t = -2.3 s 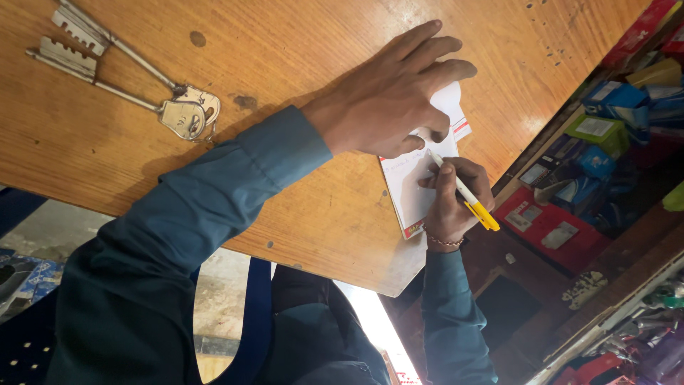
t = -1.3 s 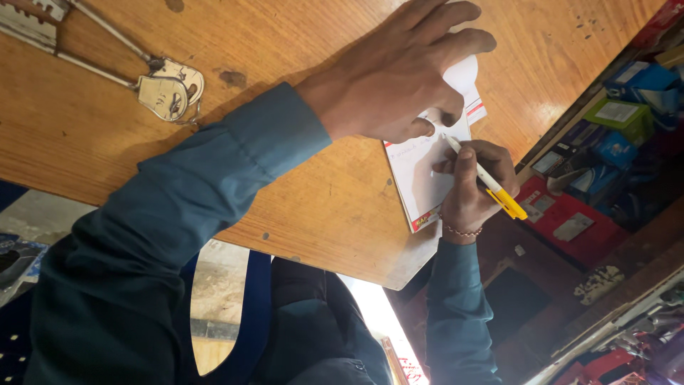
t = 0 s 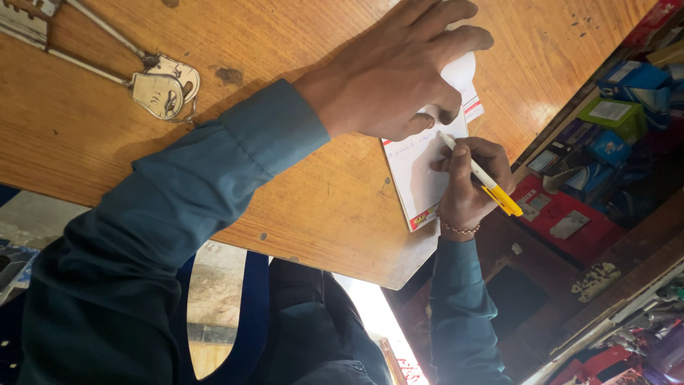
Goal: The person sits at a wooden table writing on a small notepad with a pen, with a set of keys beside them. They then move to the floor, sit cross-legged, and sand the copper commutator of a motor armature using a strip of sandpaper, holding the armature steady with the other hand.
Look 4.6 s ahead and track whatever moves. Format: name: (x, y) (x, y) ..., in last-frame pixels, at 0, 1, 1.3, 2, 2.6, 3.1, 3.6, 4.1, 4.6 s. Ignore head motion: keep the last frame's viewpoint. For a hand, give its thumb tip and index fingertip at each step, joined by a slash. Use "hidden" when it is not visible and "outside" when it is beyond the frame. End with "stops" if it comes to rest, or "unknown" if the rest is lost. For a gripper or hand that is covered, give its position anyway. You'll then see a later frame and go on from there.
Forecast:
white and yellow pen: (480, 174) (481, 172) (483, 173) (490, 170) (432, 209) (423, 215) (421, 214) (425, 214) (430, 215)
left hand: (423, 120)/(439, 115) (424, 126)/(435, 118) (417, 126)/(432, 119) (421, 124)/(433, 118) (412, 133)/(441, 116) (401, 148)/(440, 124) stops
right hand: (464, 146)/(460, 147) (467, 144)/(462, 145) (469, 143)/(463, 146) (477, 142)/(471, 147) (414, 183)/(425, 181) (407, 186)/(413, 187) (404, 184)/(410, 188) (407, 183)/(414, 187) (417, 189)/(419, 189)

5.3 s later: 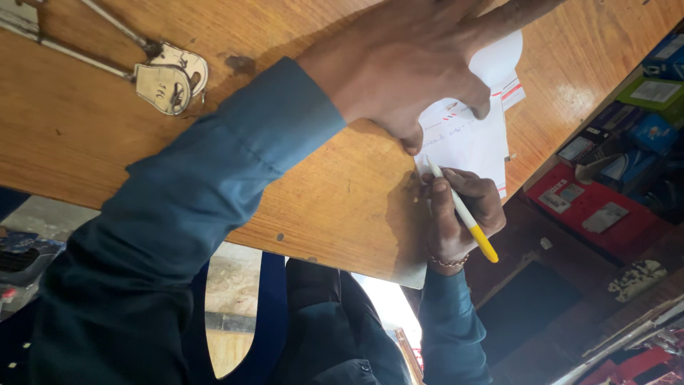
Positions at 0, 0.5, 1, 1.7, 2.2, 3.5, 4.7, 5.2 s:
white and yellow pen: (461, 209) (456, 207) (457, 207) (462, 205) (462, 205) (468, 203) (486, 192) (473, 188)
left hand: (404, 140)/(470, 114) (415, 143)/(449, 128) (423, 139)/(448, 125) (424, 143)/(452, 124) (421, 140)/(450, 124) (428, 141)/(454, 125) (420, 133)/(454, 121) (413, 122)/(450, 113)
right hand: (442, 179)/(448, 180) (436, 175)/(445, 179) (436, 178)/(444, 179) (446, 176)/(451, 180) (445, 174)/(451, 182) (455, 171)/(458, 178) (466, 163)/(465, 164) (446, 158)/(449, 154)

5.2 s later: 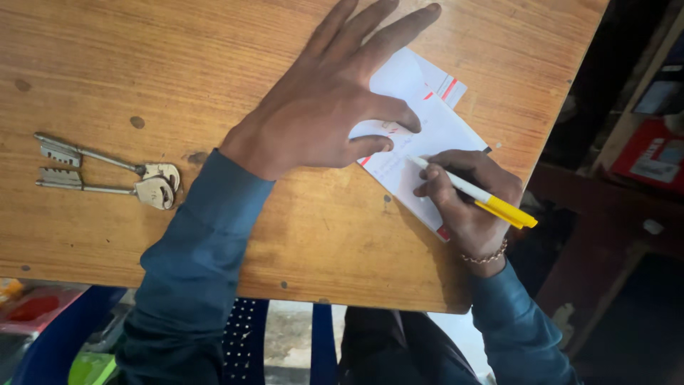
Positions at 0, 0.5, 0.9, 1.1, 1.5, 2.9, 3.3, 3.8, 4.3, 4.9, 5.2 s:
white and yellow pen: (471, 191) (469, 189) (474, 191) (478, 192) (490, 180) (486, 185) (486, 185) (508, 172) (493, 175) (504, 164) (499, 175)
right hand: (431, 170)/(434, 164) (432, 167)/(433, 161) (436, 164)/(437, 162) (439, 167)/(441, 165) (447, 159)/(450, 154) (445, 160)/(445, 158) (447, 161)/(446, 160) (462, 149)/(461, 150) (454, 152)/(454, 151) (464, 147)/(466, 144) (462, 150)/(461, 148)

